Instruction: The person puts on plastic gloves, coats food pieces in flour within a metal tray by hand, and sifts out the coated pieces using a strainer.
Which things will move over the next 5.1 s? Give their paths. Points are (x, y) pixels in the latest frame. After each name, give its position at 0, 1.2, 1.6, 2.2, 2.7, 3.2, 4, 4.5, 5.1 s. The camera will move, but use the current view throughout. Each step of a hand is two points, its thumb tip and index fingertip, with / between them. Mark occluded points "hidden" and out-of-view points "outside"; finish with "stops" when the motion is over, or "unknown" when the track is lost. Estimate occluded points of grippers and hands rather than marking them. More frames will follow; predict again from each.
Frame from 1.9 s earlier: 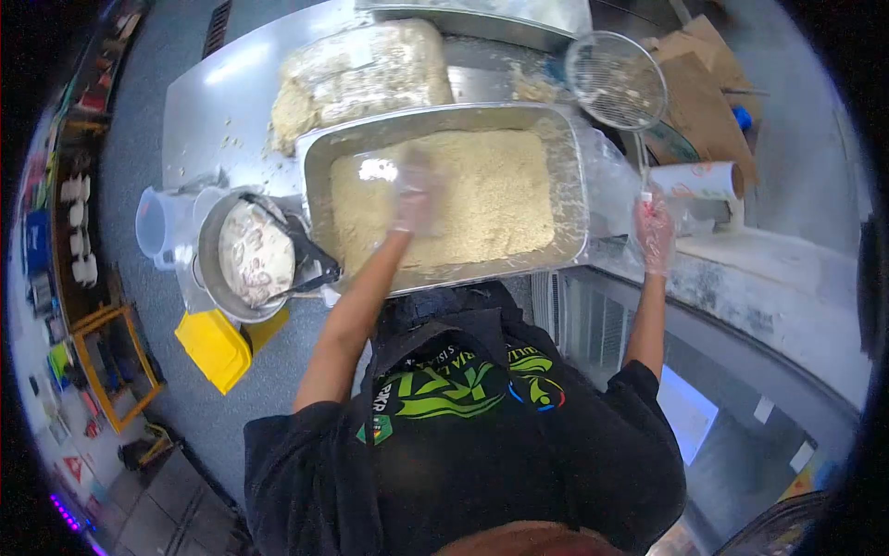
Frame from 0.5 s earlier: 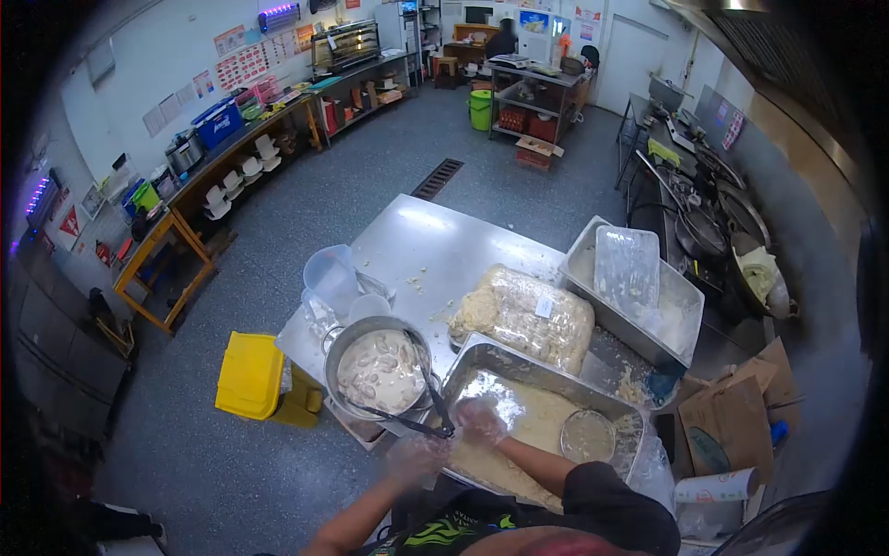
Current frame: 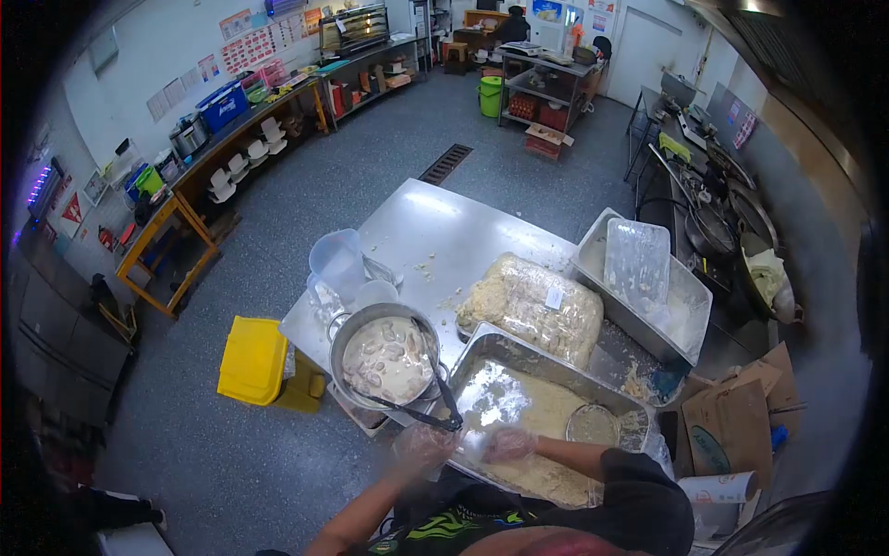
wire mesh strainer with red handle: (592, 430) (592, 430) (592, 430) (548, 413) (499, 395) (508, 393) stops
left hand: (450, 442)/(450, 430) (456, 432)/(452, 430) (469, 437)/(471, 425) (495, 456)/(486, 454) (487, 473)/(479, 468) (512, 460)/(509, 455) (498, 392)/(502, 401) (507, 464)/(510, 457) (507, 396)/(503, 401)
right hand: (489, 453)/(482, 452) (515, 427)/(512, 424) (540, 441)/(545, 444) (547, 441)/(544, 454) (506, 427)/(510, 412) (508, 458)/(505, 457) (526, 392)/(530, 388) (509, 465)/(505, 457) (506, 397)/(509, 402)

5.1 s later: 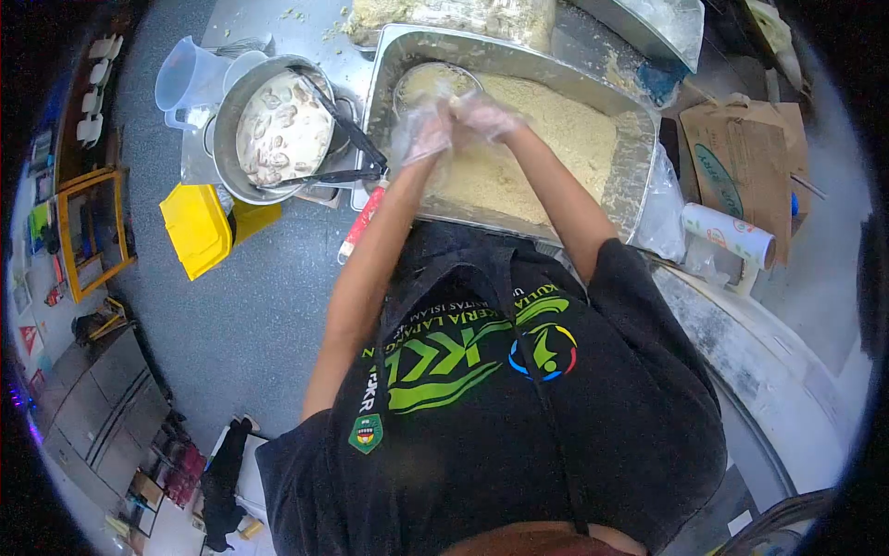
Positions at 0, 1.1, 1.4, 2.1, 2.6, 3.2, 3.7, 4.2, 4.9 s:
wire mesh strainer with red handle: (435, 92) (435, 92) (435, 92) (462, 106) (470, 122) (473, 127) (457, 146) (451, 114) (464, 118)
left hand: (443, 105)/(441, 114) (492, 174)/(489, 167) (448, 138)/(440, 111) (453, 152)/(454, 147) (457, 139)/(446, 112) (427, 138)/(399, 121) (424, 127)/(397, 116) (427, 129)/(418, 113) (392, 117)/(429, 119)
right hand: (443, 107)/(452, 112) (480, 180)/(474, 170) (475, 107)/(481, 108) (462, 146)/(455, 147) (494, 160)/(496, 147) (492, 150)/(484, 157) (463, 150)/(463, 154) (501, 147)/(496, 139) (511, 145)/(505, 131)

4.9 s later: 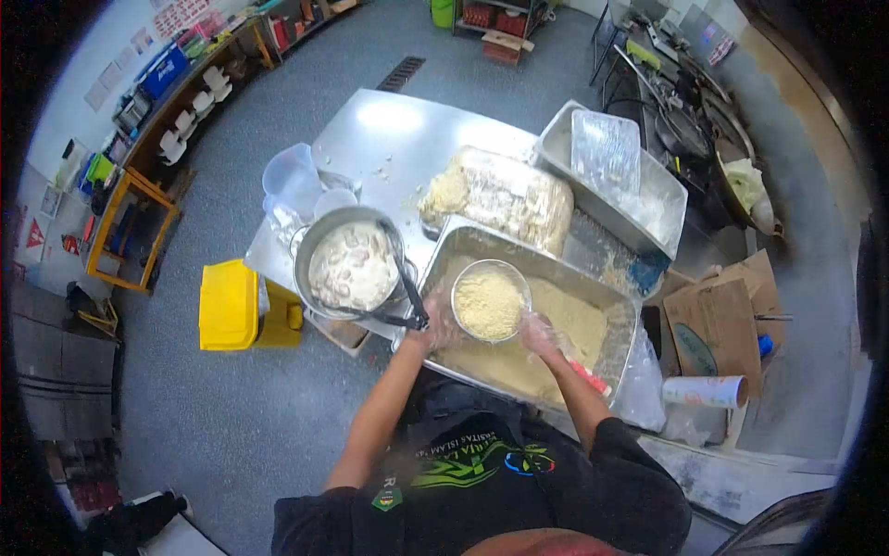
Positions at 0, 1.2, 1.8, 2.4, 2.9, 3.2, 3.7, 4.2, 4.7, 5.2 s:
left hand: (445, 286)/(468, 295) (447, 289)/(469, 296) (443, 296)/(460, 298) (452, 291)/(469, 297) (459, 298)/(470, 302) (457, 333)/(450, 328) (499, 353)/(488, 350) (486, 305)/(480, 307) (474, 356)/(473, 354) (472, 299)/(470, 289)
right hand: (521, 328)/(518, 316) (526, 328)/(526, 327) (532, 328)/(532, 319) (533, 334)/(534, 334) (530, 319)/(529, 311) (539, 306)/(542, 300) (504, 357)/(500, 345) (518, 296)/(509, 298) (484, 362)/(484, 354) (500, 297)/(504, 289)

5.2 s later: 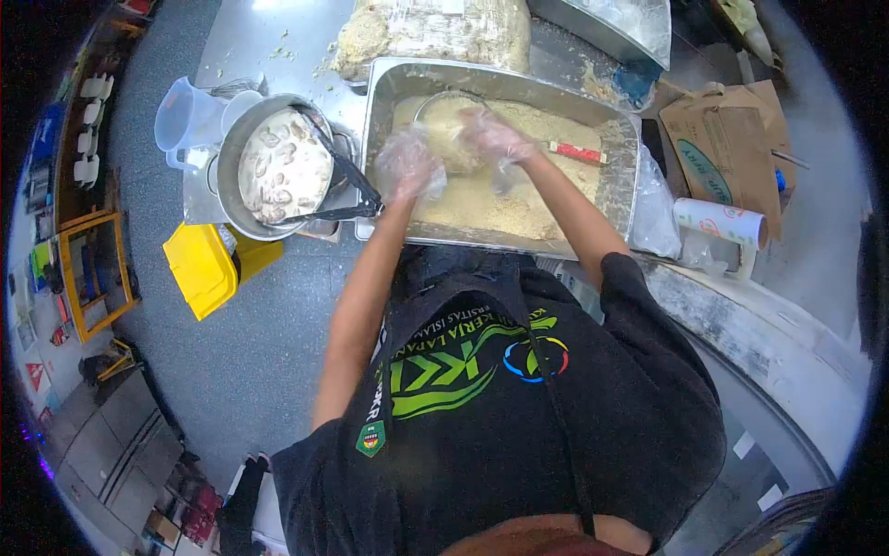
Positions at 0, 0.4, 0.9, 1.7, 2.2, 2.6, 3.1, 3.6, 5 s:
wire mesh strainer with red handle: (451, 128) (449, 140) (438, 151) (444, 137) (450, 127) (444, 155) (455, 144) (458, 149) (493, 177)
left hand: (429, 150)/(424, 138) (419, 150)/(414, 144) (392, 144)/(411, 133) (379, 137)/(407, 130) (388, 147)/(403, 138) (383, 146)/(404, 141) (385, 145)/(409, 143) (386, 140)/(411, 141) (480, 111)/(473, 109)
right hand: (465, 135)/(468, 124) (505, 148)/(508, 148) (490, 166)/(492, 164) (502, 148)/(503, 147) (494, 147)/(500, 149) (497, 154)/(502, 156) (497, 163)/(508, 169) (496, 164)/(504, 172) (562, 126)/(566, 134)

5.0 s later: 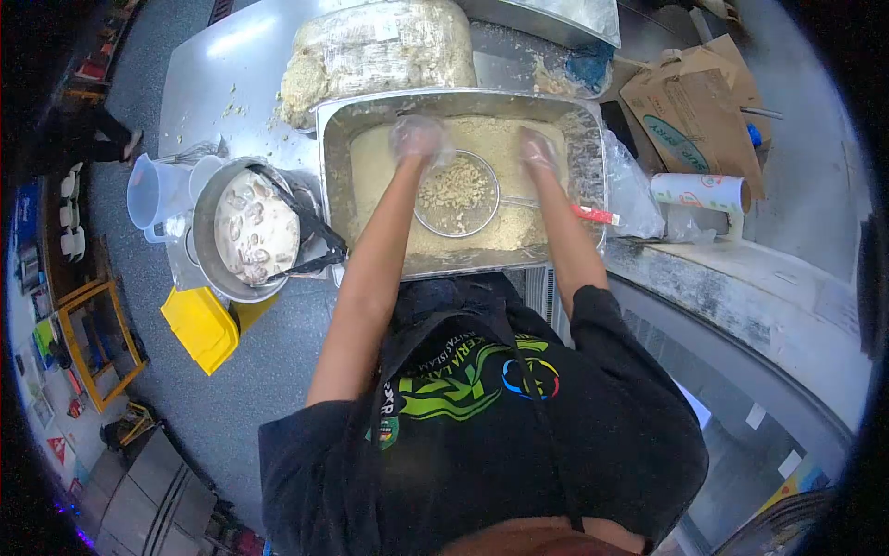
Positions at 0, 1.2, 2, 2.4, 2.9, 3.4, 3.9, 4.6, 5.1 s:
wire mesh strainer with red handle: (457, 193) (457, 193) (453, 197) (454, 200) (439, 196) (430, 183) (457, 184) (493, 169) (489, 187)
left hand: (435, 132)/(427, 131) (447, 148)/(436, 145) (409, 176)/(403, 169) (408, 184)/(402, 188) (393, 193)/(392, 177) (356, 176)/(368, 164) (396, 171)/(411, 163) (453, 163)/(469, 167) (458, 168)/(465, 166)
right hand: (519, 130)/(526, 136) (486, 152)/(479, 136) (501, 182)/(506, 180) (515, 188)/(519, 195) (474, 206)/(478, 208) (467, 196)/(470, 194) (506, 195)/(506, 192) (536, 196)/(534, 189) (539, 207)/(536, 198)

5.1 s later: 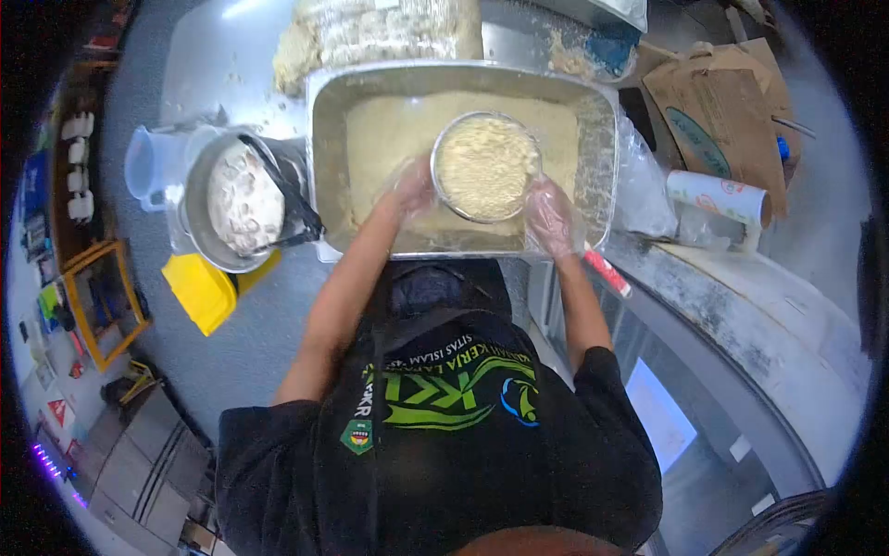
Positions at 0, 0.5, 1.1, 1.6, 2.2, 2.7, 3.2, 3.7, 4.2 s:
wire mesh strainer with red handle: (486, 167) (464, 173) (497, 149) (497, 161) (517, 143) (527, 147) (493, 166) (503, 166) (505, 173)
pile of flour clumps: (294, 56) (294, 56) (294, 56) (294, 56) (294, 56) (294, 56) (259, 77) (259, 77) (221, 91)
left hand: (448, 147)/(459, 144) (412, 142)/(433, 136) (429, 161)/(436, 157) (437, 172)/(437, 164) (431, 180)/(430, 169) (385, 213)/(381, 202) (242, 82)/(241, 83) (259, 54)/(249, 53) (291, 50)/(287, 42)
right hand: (538, 194)/(537, 183) (525, 186)/(523, 177) (550, 170)/(549, 167) (541, 184)/(538, 174) (537, 191)/(542, 179) (550, 196)/(552, 181) (526, 205)/(525, 202) (534, 210)/(533, 209) (534, 212)/(536, 209)

